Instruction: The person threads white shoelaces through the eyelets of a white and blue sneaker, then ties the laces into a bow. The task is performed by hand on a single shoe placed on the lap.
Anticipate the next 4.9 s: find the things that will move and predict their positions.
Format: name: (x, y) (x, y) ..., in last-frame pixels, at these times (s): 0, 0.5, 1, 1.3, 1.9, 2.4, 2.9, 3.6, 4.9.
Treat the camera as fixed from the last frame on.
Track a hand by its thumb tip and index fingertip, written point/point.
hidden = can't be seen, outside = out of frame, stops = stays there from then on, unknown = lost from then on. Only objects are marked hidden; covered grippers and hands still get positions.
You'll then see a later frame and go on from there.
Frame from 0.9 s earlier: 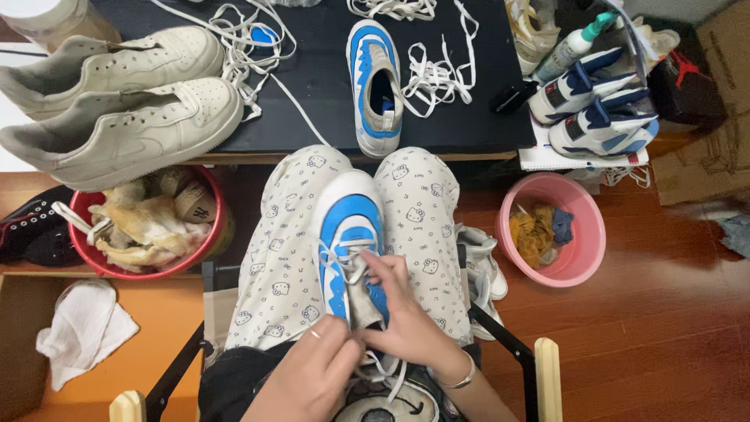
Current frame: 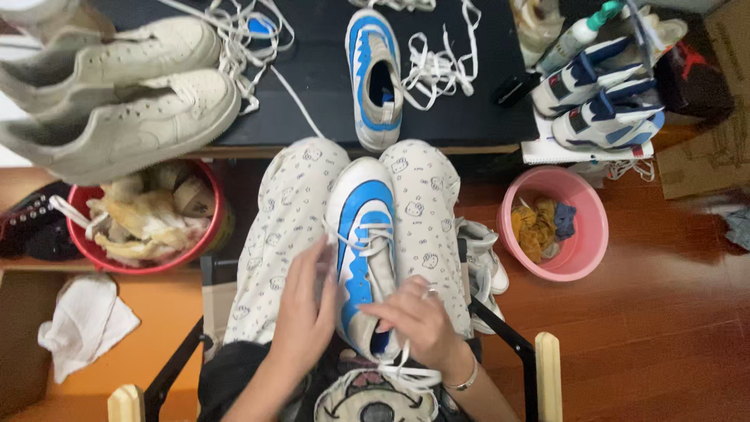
white shoelace: (366, 244) (353, 251) (371, 288) (404, 264) (408, 276) (398, 285) (399, 287) (394, 308) (342, 300)
left hand: (328, 279)/(324, 248) (337, 266)/(334, 247) (372, 364)/(384, 334) outside/(394, 386) (364, 274)/(358, 212) (343, 278)/(350, 235) (349, 274)/(349, 247) (352, 276)/(355, 243) (341, 313)/(345, 297)
right hand: (373, 321)/(363, 306) (343, 331)/(338, 310) (366, 319)/(373, 286) (436, 271)/(412, 277) (430, 275)/(432, 248) (402, 288)/(399, 276) (405, 290)/(403, 281) (401, 317)/(403, 315) (380, 263)/(367, 238)

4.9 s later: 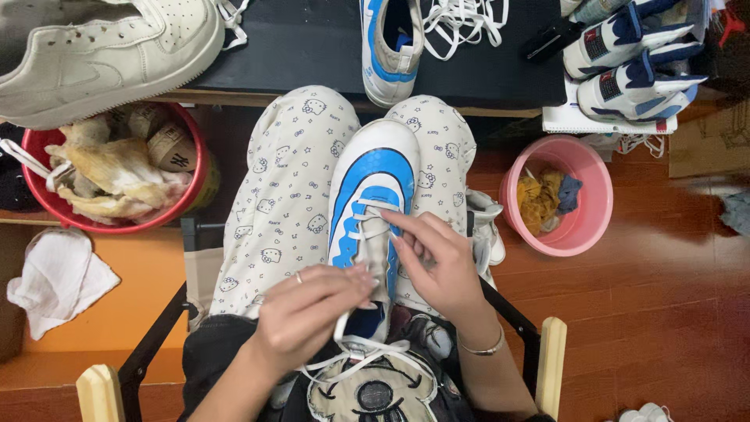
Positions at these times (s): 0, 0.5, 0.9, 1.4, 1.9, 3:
white shoelace: (357, 281) (365, 265) (364, 266) (377, 266) (412, 250) (402, 256)
left hand: (358, 296)/(365, 281) (367, 308)/(371, 291) (359, 301)/(363, 284) (363, 301)/(381, 283) (337, 239)/(354, 216) (356, 252)/(353, 225)
right hand: (398, 241)/(386, 213) (385, 237)/(383, 211) (389, 238)/(396, 211) (386, 272)/(377, 242) (418, 243)/(415, 227) (401, 251)/(406, 240)

